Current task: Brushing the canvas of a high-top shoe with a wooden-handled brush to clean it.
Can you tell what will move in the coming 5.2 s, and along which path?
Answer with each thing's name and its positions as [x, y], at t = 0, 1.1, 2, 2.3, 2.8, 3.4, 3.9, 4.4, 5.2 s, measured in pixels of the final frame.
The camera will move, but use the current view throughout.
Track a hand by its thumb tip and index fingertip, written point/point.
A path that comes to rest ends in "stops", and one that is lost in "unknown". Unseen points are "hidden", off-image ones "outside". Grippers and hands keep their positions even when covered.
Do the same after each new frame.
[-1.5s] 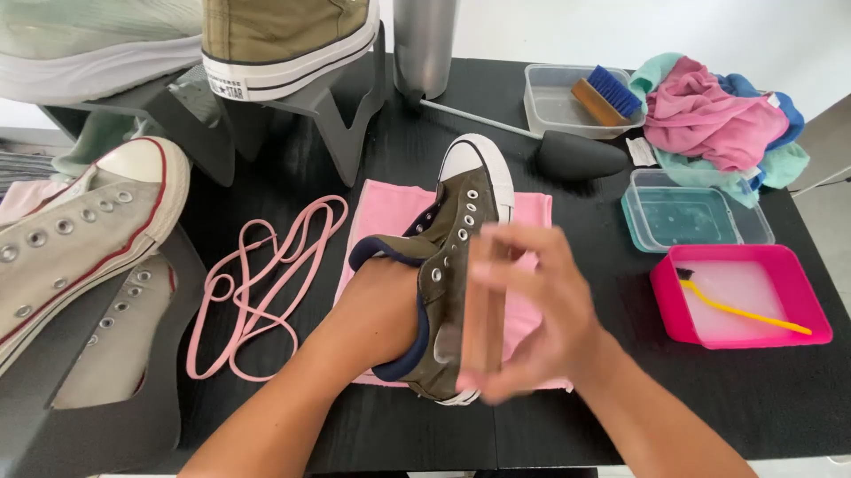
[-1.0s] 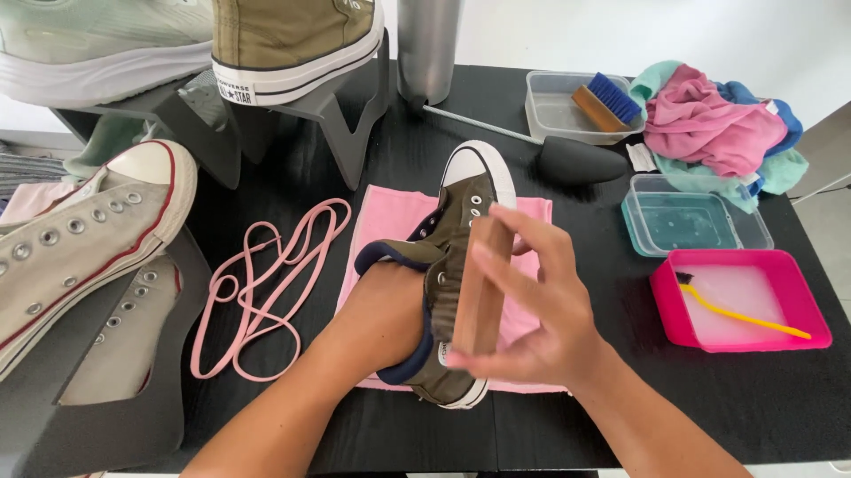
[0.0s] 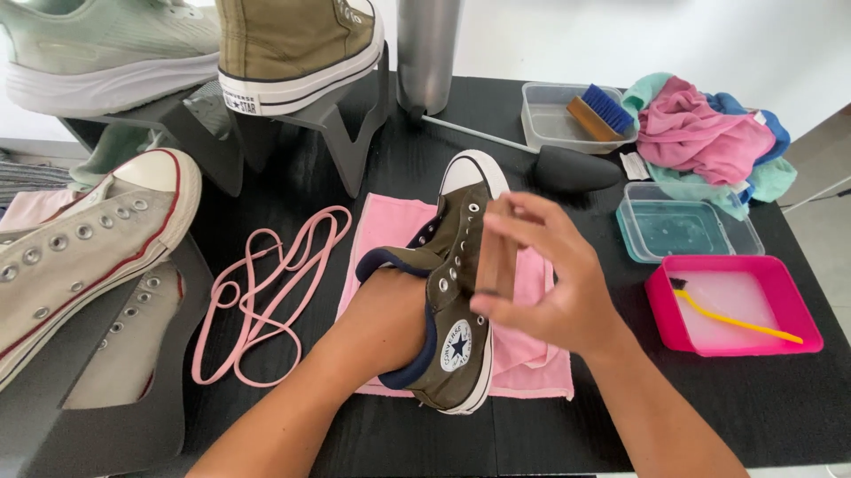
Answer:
olive green high-top sneaker: [449, 285] [456, 298] [456, 290] [437, 281] [440, 270] [479, 275] [496, 267] [495, 273] [483, 278]
wooden brush with dark bristles: [495, 255] [501, 239] [513, 230] [494, 263] [502, 247] [551, 221] [559, 207] [546, 225] [542, 258]
left hand: [435, 306]/[438, 312] [440, 317]/[458, 316] [467, 315]/[479, 289] [408, 289]/[407, 297] [403, 254]/[410, 249] [460, 304]/[473, 285] [539, 423]/[443, 352] [539, 394]/[438, 359] [524, 374]/[486, 312]
right hand: [474, 303]/[490, 222] [480, 284]/[495, 210] [505, 284]/[504, 204] [485, 318]/[476, 250] [489, 299]/[491, 232] [540, 262]/[537, 197] [547, 244]/[551, 191] [542, 273]/[537, 214] [544, 295]/[525, 243]

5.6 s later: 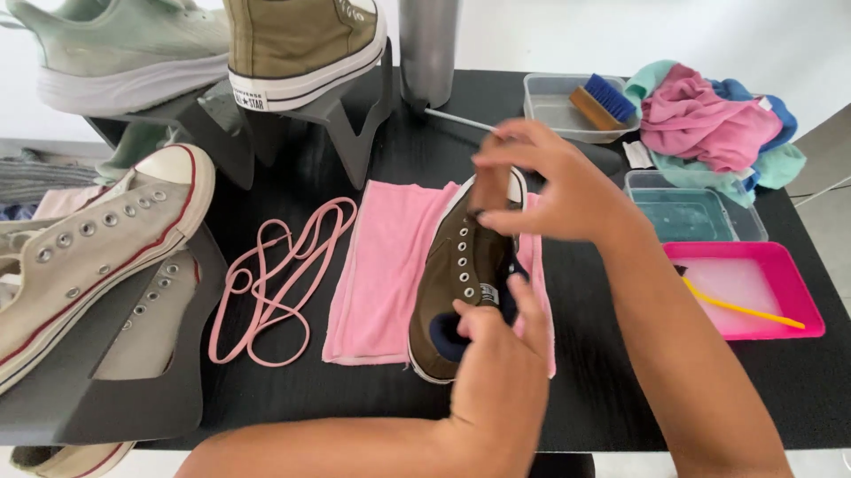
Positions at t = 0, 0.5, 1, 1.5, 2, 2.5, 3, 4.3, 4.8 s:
olive green high-top sneaker: [465, 272] [449, 291] [453, 291] [446, 290] [458, 295] [463, 282] [464, 274] stops
wooden brush with dark bristles: [491, 179] [459, 263] [466, 253] [462, 263] [440, 246] [445, 228] [470, 191] [497, 217] [529, 210]
left hand: [513, 348]/[522, 308] [535, 371]/[518, 329] [528, 370]/[502, 329] [530, 371]/[503, 335] [526, 365]/[496, 336] [523, 363]/[496, 330] [526, 364]/[495, 342] [584, 379]/[564, 362] outside
right hand: [488, 221]/[474, 163] [476, 297]/[431, 268] [474, 291]/[447, 252] [471, 303]/[441, 264] [437, 287]/[417, 244] [437, 266]/[426, 221] [458, 225]/[463, 178] [504, 257]/[485, 172] [526, 248]/[520, 177]

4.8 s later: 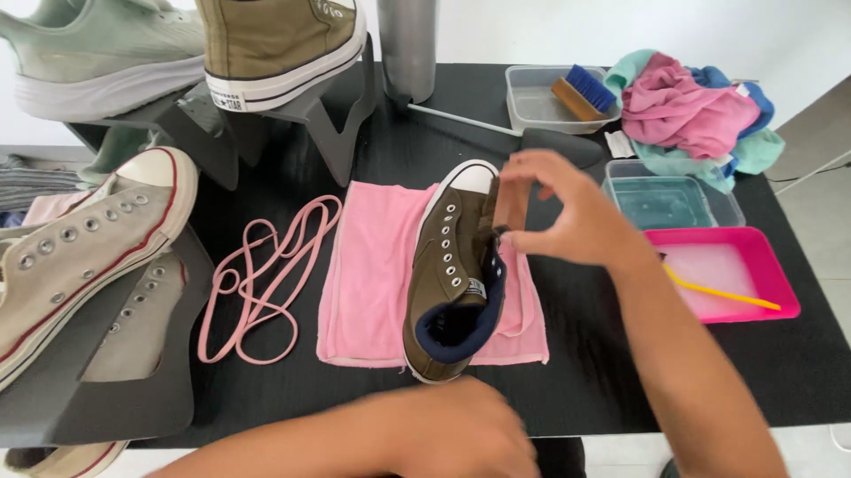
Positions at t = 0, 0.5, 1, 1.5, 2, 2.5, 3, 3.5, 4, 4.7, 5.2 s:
olive green high-top sneaker: [455, 272] [455, 272] [455, 272] [455, 272] [455, 272] [455, 272] [455, 272] [455, 272] [455, 272] [424, 264] [409, 257]
wooden brush with dark bristles: [509, 203] [515, 237] [514, 235] [464, 160] [514, 168] [522, 205] [506, 218] [488, 233] [475, 304] [463, 276] [415, 293]
left hand: outside/[496, 476] [390, 204]/[395, 214] [376, 233]/[382, 216] [349, 231]/[374, 215] [350, 242]/[371, 258] [362, 204]/[355, 250] [382, 218]/[358, 257] [385, 228]/[363, 256] [407, 276]/[375, 259] [355, 237]/[320, 245] [331, 226]/[299, 235]
right hand: [508, 241]/[500, 172] [526, 276]/[502, 203] [521, 276]/[496, 202] [453, 198]/[455, 142] [493, 190]/[516, 142] [522, 235]/[518, 186] [508, 259]/[498, 206] [486, 282]/[483, 221] [476, 371]/[457, 303] [453, 341]/[470, 268] [401, 343]/[413, 297]

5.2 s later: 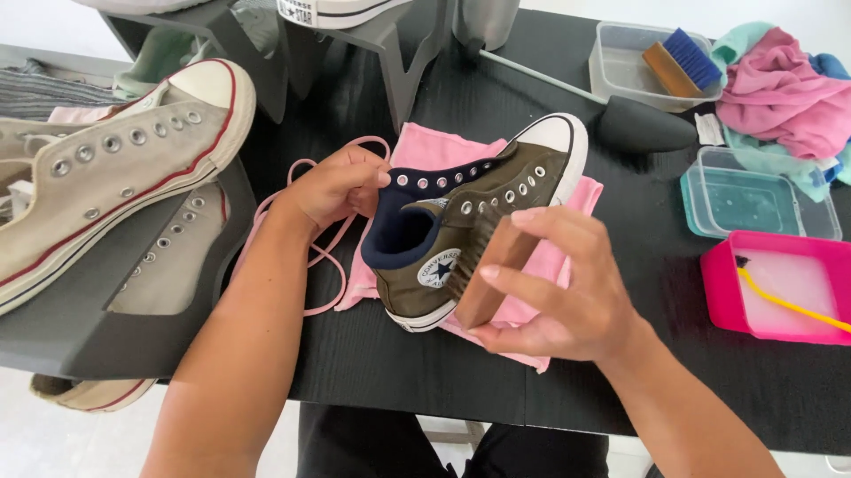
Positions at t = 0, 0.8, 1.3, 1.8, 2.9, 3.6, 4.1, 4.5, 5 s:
olive green high-top sneaker: [465, 226] [464, 229] [467, 217] [477, 212] [466, 207] [466, 200] [465, 198] stops
wooden brush with dark bristles: [489, 268] [423, 324] [434, 302] [430, 298] [476, 273] [453, 298] [490, 249] [480, 263] [459, 280]
left hand: [388, 180]/[351, 185] [393, 187]/[361, 196] [394, 187]/[364, 197] [398, 189]/[366, 201] [384, 185]/[360, 201] stops
right hand: [461, 321]/[492, 274] [392, 362]/[392, 341] [390, 321]/[409, 349] [409, 350]/[425, 315] [441, 332]/[482, 250] [420, 364]/[444, 281] [457, 296]/[496, 220] [445, 316]/[485, 231] [433, 340]/[462, 262]

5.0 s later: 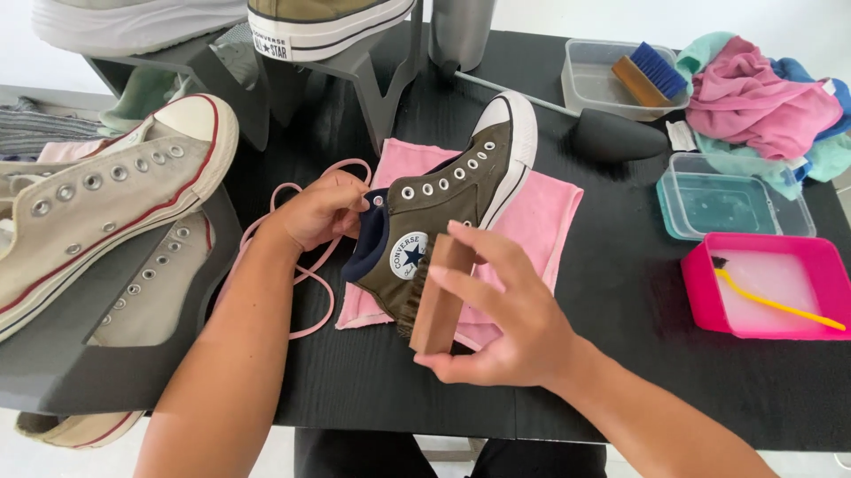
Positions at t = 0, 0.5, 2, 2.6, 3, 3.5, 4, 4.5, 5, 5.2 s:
olive green high-top sneaker: [439, 212] [435, 209] [445, 219] [447, 216] [447, 215] [450, 226] stops
wooden brush with dark bristles: [437, 295] [450, 271] [501, 214] [502, 208] [498, 224] [644, 38] [605, 60] [601, 62] [636, 25] [634, 29]
right hand: [417, 356]/[438, 277] [435, 339]/[476, 235] [467, 256]/[510, 188] [470, 259]/[536, 182] [471, 269]/[523, 191] [615, 56]/outside [596, 79]/[607, 27] [592, 85]/[599, 35] [610, 43]/outside [607, 51]/outside

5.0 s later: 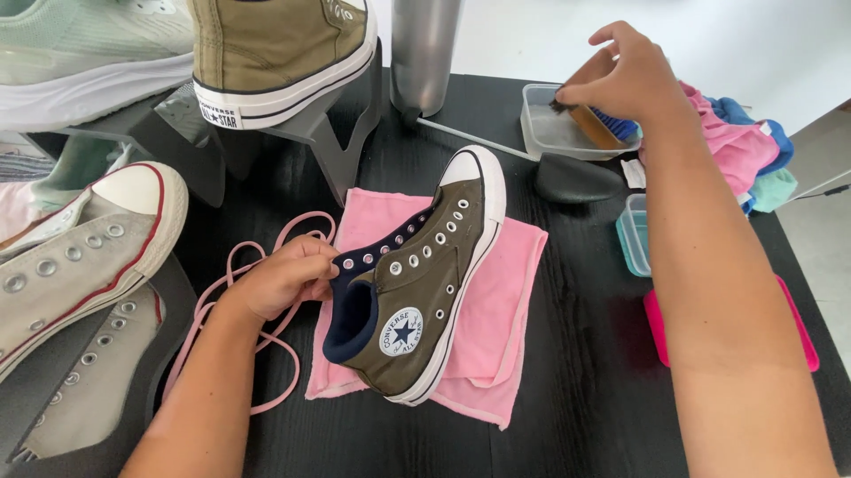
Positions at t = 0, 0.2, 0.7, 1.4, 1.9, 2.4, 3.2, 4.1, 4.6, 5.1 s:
olive green high-top sneaker: [419, 279] [419, 278] [419, 278] [418, 276] [416, 276] [416, 277] [416, 275] [415, 274] [407, 264] [417, 263]
wooden brush with dark bristles: [585, 78] [584, 82] [581, 92] [588, 90] [591, 97] [593, 85] [597, 74] [474, 298] [450, 312] [474, 301]
right hand: [562, 96]/[594, 44] [560, 103]/[597, 50] [556, 108]/[601, 56] [565, 112]/[610, 38] [565, 117]/[621, 48] [576, 100]/[618, 49] [573, 101]/[615, 58] [451, 353]/[508, 271] [429, 366]/[468, 290] [450, 354]/[487, 258]

